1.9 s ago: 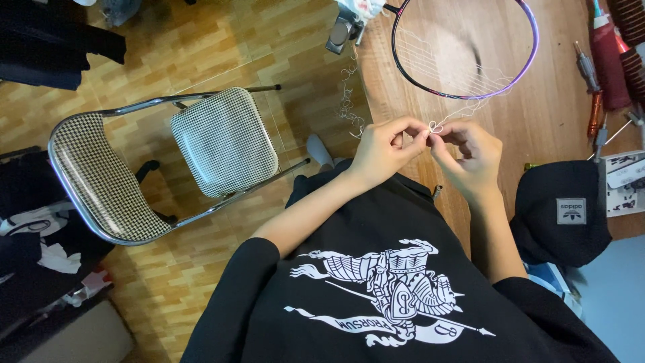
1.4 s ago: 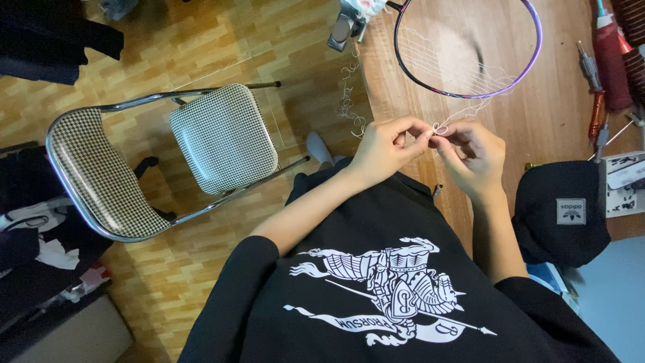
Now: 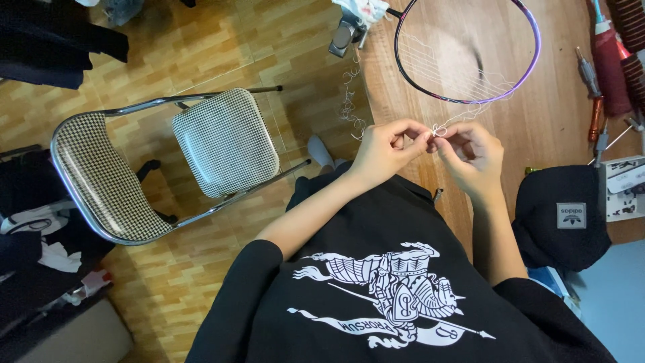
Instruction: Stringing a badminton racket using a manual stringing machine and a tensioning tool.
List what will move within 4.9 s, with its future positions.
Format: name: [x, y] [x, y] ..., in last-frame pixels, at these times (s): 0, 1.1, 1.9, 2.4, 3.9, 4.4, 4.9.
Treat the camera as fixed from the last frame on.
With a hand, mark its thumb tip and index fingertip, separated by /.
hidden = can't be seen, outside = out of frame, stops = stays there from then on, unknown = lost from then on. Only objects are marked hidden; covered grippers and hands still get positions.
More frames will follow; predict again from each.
left hand: [425, 139]/[427, 132] [428, 142]/[430, 138] [429, 140]/[432, 134] [428, 140]/[433, 129] [433, 134]/[439, 128] [434, 134]/[438, 123] [436, 137]/[439, 129]

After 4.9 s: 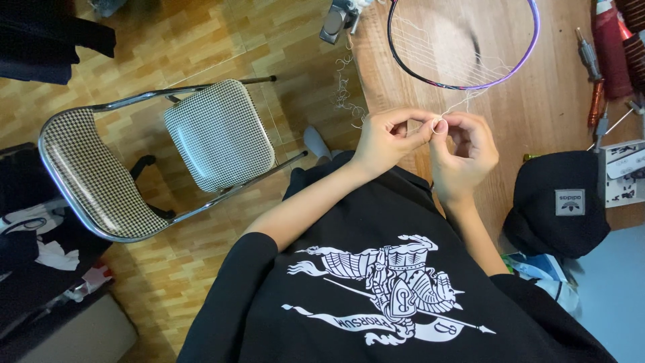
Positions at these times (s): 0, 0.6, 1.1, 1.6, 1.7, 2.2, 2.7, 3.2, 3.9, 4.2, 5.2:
white racket string: [440, 120] [441, 123] [441, 121] [439, 119] [439, 120] [438, 123] [429, 138] [459, 120] [527, 109] [325, 96] [320, 100]
left hand: [432, 127]/[434, 119] [431, 129]/[434, 121] [429, 127]/[431, 124] [427, 123]/[433, 123] [428, 125]/[433, 126] [423, 126]/[433, 133] [419, 129]/[435, 132] [406, 140]/[419, 146] [389, 135]/[393, 124] [325, 156]/[335, 155] [261, 168]/[266, 169]
right hand: [440, 123]/[447, 119] [439, 123]/[445, 122] [435, 125]/[436, 125] [440, 123]/[440, 118] [441, 124]/[439, 120] [439, 126]/[443, 121] [440, 135]/[438, 130] [508, 97]/[511, 107] [558, 120]/[567, 121] [428, 103]/[417, 90] [445, 108]/[440, 98]

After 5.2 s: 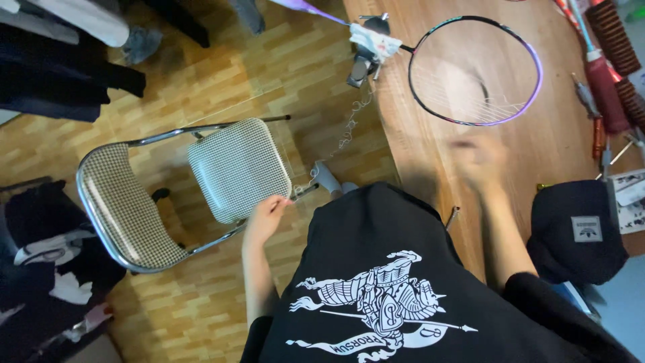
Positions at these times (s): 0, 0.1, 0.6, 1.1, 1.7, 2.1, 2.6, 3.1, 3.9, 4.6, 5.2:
white racket string: [343, 139] [341, 139] [335, 160] [327, 162] [362, 133] [399, 127] [417, 134] [415, 133] stops
left hand: [285, 201]/[290, 202] [272, 219]/[277, 220] [281, 206]/[287, 197] [246, 242]/[236, 249] [308, 144]/[316, 144] [379, 92]/[390, 88] [404, 75]/[403, 76] [405, 74]/[406, 76] stops
right hand: [463, 150]/[458, 140] [399, 129]/[409, 109] [324, 202]/[320, 205] [399, 87]/[391, 87] [380, 144]/[372, 142] [433, 126]/[436, 134] [425, 158]/[428, 158] [426, 153]/[426, 160] [422, 157]/[423, 161] [421, 154]/[421, 160] [419, 160]/[421, 160]

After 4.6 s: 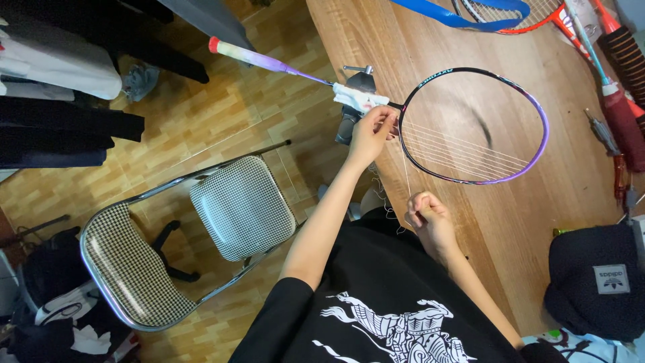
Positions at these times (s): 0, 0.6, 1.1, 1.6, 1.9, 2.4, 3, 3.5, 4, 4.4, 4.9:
white racket string: [407, 179] [407, 178] [407, 178] [406, 177] [406, 177] [405, 176] [407, 172] [407, 157] [405, 161] stops
left hand: [393, 116]/[396, 116] [395, 118]/[399, 114] [395, 116]/[399, 112] [396, 116]/[399, 114] [396, 117]/[398, 115] [395, 113]/[392, 109] [414, 111]/[415, 109] [518, 131]/[515, 128] [533, 147]/[525, 146] stops
right hand: [418, 200]/[419, 209] [417, 205]/[419, 207] [417, 205]/[419, 206] [417, 205]/[419, 206] [417, 199]/[417, 206] [415, 199]/[416, 203] [415, 195]/[415, 200] [418, 191]/[415, 188] [417, 192]/[416, 195] stops

